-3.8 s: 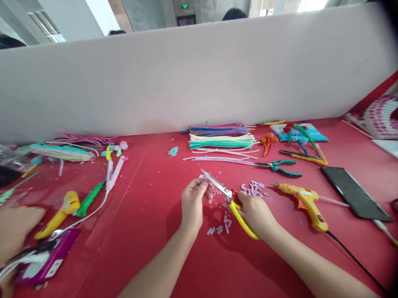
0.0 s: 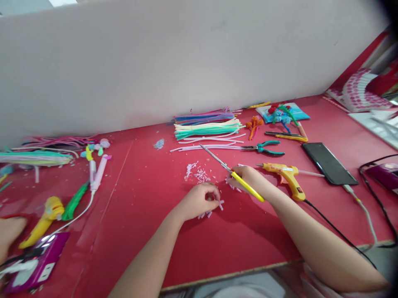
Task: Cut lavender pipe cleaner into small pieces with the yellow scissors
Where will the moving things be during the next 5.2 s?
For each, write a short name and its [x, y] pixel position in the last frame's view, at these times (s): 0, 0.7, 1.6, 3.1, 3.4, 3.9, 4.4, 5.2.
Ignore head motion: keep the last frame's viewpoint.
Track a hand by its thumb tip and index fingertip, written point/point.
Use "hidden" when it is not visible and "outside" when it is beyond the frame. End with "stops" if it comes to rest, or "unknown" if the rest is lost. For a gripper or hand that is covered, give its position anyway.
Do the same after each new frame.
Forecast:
yellow-handled scissors: [234, 174] [228, 179] [226, 188] [226, 177] [226, 175] [220, 184] stops
short lavender pipe cleaner piece: [221, 202] [218, 189] [195, 171] [220, 186] [208, 178] [195, 171] [192, 170] [190, 170]
left hand: [218, 203]/[219, 203] [216, 189]/[218, 192] [195, 175]/[195, 177] [221, 190]/[220, 191] [208, 180]/[208, 180] [197, 174]/[196, 175] [194, 174]/[194, 172] [192, 173]/[192, 172]
right hand: [233, 181]/[235, 184] [222, 187]/[225, 191] [220, 199]/[232, 202] [223, 186]/[225, 187] [225, 182]/[236, 181] [221, 189]/[228, 189] [219, 190]/[232, 188] [219, 189]/[232, 187]

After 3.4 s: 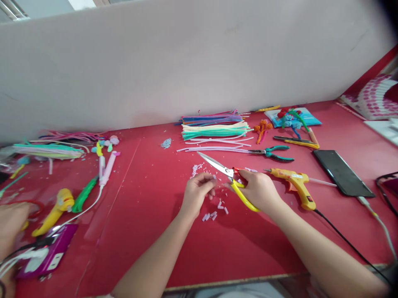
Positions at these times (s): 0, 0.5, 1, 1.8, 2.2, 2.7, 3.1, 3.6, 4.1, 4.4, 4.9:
yellow-handled scissors: [233, 178] [226, 186] [226, 186] [225, 185] [226, 185] [235, 178] [240, 177] [233, 181] [225, 187] stops
short lavender pipe cleaner piece: [215, 180] [202, 172] [199, 171] [198, 170] [198, 170] [213, 174] [226, 187] [212, 176] [197, 170] stops
left hand: [215, 182]/[215, 182] [204, 176]/[203, 176] [201, 175]/[201, 173] [199, 174]/[200, 173] [199, 174]/[200, 173] [211, 178]/[213, 178] [226, 189]/[228, 194] [213, 179]/[212, 178] [200, 174]/[200, 174] stops
right hand: [232, 185]/[243, 185] [227, 192]/[235, 192] [226, 193]/[238, 191] [226, 192]/[238, 190] [226, 191]/[239, 191] [229, 184]/[235, 190] [233, 186]/[234, 189] [229, 188]/[237, 187] [223, 193]/[236, 191] stops

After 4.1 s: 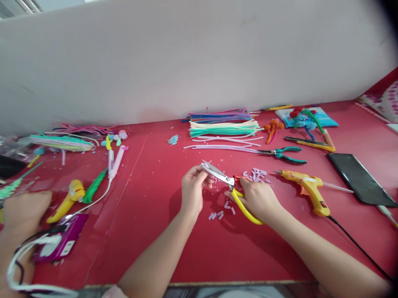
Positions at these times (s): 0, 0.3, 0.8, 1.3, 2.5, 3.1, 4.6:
yellow-handled scissors: [233, 186] [234, 186] [233, 186] [238, 182] [241, 180] [232, 188] [247, 174]
short lavender pipe cleaner piece: [206, 168] [206, 167] [206, 166] [207, 166] [220, 173] [207, 168] [229, 180]
left hand: [208, 172]/[208, 172] [208, 172]/[209, 171] [207, 172]/[209, 170] [208, 170]/[208, 170] [220, 177]/[219, 177] [208, 171]/[209, 173] [229, 183]/[229, 185]
right hand: [231, 192]/[244, 191] [231, 193]/[244, 192] [231, 193]/[245, 193] [235, 188]/[247, 189] [236, 187]/[245, 187] [229, 193]/[240, 193] [238, 182]/[238, 187]

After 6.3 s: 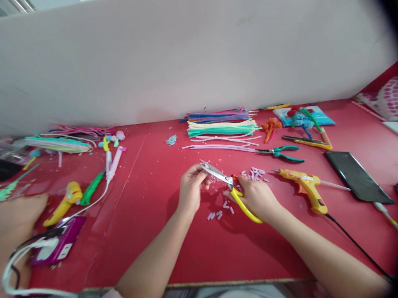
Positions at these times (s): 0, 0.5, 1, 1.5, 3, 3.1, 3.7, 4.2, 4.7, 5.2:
yellow-handled scissors: [232, 185] [232, 185] [232, 185] [242, 176] [237, 179] [243, 178] [242, 177] [241, 179] [257, 171] [248, 173]
short lavender pipe cleaner piece: [205, 168] [205, 167] [206, 167] [222, 176] [226, 178] [229, 184] [232, 188] [232, 187] hidden hidden
left hand: [208, 172]/[207, 173] [207, 172]/[208, 171] [207, 172]/[208, 171] [221, 180]/[221, 181] [223, 182]/[224, 181] [229, 187]/[229, 188] [231, 190]/[232, 191] [230, 189]/[231, 191] [223, 181]/[224, 189] [228, 197]/[231, 196]
right hand: [229, 193]/[241, 191] [229, 192]/[242, 192] [231, 192]/[243, 192] [235, 183]/[235, 186] [233, 187]/[240, 189] [235, 186]/[238, 188] [240, 185]/[242, 187] [237, 187]/[239, 190] [256, 177]/[264, 184] [246, 182]/[247, 185]

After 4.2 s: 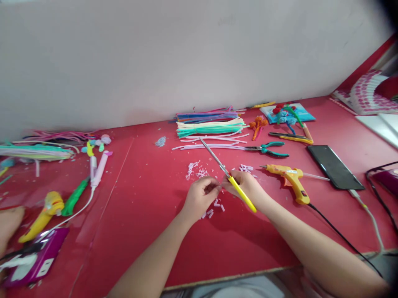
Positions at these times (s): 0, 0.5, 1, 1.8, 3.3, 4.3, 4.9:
yellow-handled scissors: [229, 177] [245, 168] [236, 171] [232, 173] [222, 183] [221, 184] [223, 181]
left hand: [219, 188]/[220, 189] [212, 181]/[213, 189] [218, 195]/[221, 195] [223, 207]/[226, 208] [197, 172]/[198, 172] [194, 172]/[196, 172] [199, 171]/[199, 172]
right hand: [226, 186]/[228, 188] [244, 175]/[251, 181] [235, 179]/[236, 182] [235, 181]/[235, 183] [220, 190]/[231, 188] [218, 191]/[230, 189] [220, 187]/[232, 189]

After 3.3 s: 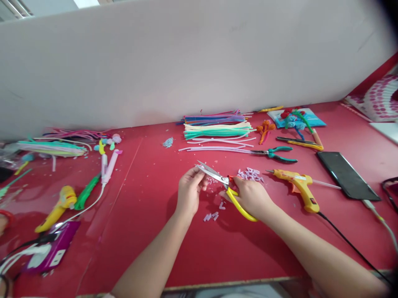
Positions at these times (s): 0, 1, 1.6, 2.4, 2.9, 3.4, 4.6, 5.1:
yellow-handled scissors: [228, 185] [227, 186] [229, 184] [238, 180] [230, 184] stops
short lavender pipe cleaner piece: [203, 170] [200, 169] [204, 167] [228, 188] [206, 169] [203, 169] stops
left hand: [204, 173]/[205, 173] [202, 173]/[203, 174] [206, 173]/[206, 173] [229, 192]/[228, 193] [206, 174]/[207, 173] [204, 172]/[205, 174] stops
right hand: [226, 192]/[237, 191] [225, 193]/[236, 192] [227, 190]/[239, 192] [233, 188]/[237, 191] [227, 191]/[239, 190] stops

